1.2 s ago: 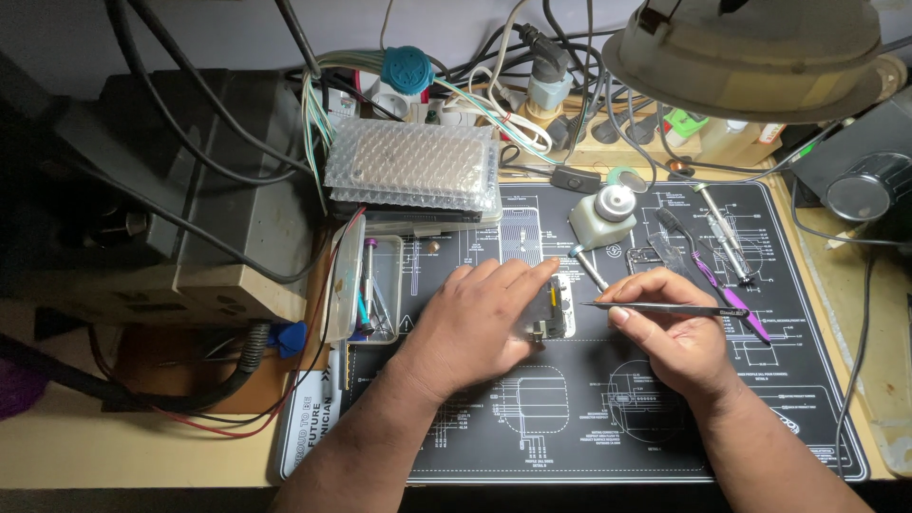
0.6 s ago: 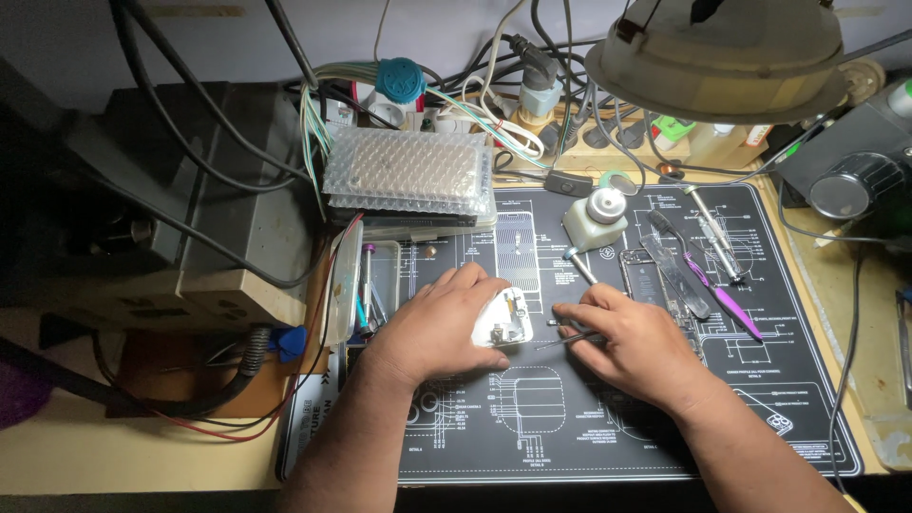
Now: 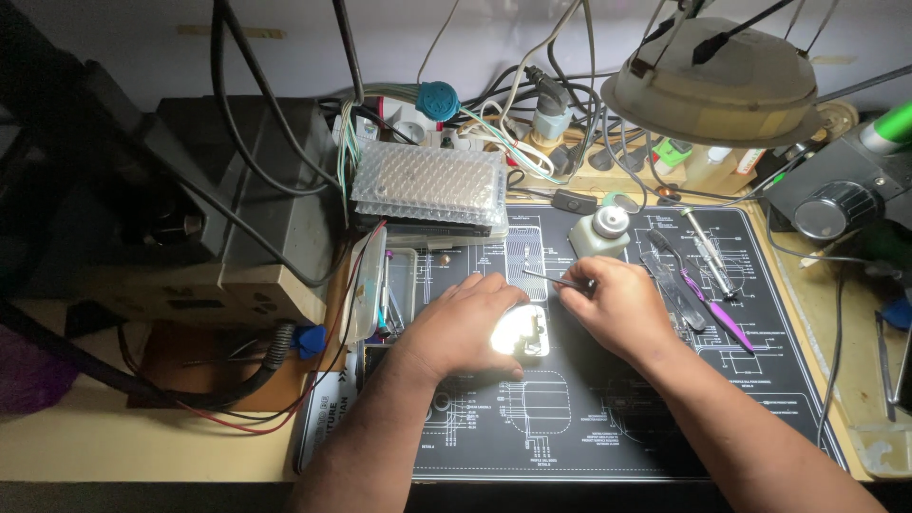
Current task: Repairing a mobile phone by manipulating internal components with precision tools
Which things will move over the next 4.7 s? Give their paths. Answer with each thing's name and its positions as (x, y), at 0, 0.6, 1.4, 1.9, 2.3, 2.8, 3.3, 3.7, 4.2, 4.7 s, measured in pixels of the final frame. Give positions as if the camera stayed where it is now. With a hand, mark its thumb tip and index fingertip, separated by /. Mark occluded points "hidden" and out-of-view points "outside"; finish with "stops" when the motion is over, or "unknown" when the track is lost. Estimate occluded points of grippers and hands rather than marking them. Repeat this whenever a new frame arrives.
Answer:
white phone screen assembly: (506, 332) (522, 325) (526, 337) (524, 337) (526, 340) (526, 334) (526, 333) (534, 335) (535, 354) (532, 361)
black precision tweezers: (573, 286) (608, 284) (652, 313) (657, 345) (653, 361) (623, 360) (622, 356) (617, 328) stops
tiny metal phone component: (526, 271) (542, 252) stops
left hand: (525, 382)/(523, 303) (547, 375)/(543, 299) (516, 371)/(524, 300) (500, 368)/(502, 304) (508, 323)/(512, 296) (476, 297)/(517, 292) (497, 302)/(514, 289) (509, 330)/(520, 301) (553, 316)/(538, 299) (538, 328)/(527, 301)
right hand: (566, 290)/(570, 286) (602, 289)/(604, 277) (649, 323)/(647, 333) (644, 345)/(637, 333) (632, 353)/(625, 335) (598, 373)/(603, 327) (597, 371)/(603, 331) (601, 370)/(605, 332) (600, 369)/(604, 329) (701, 290)/(690, 280)

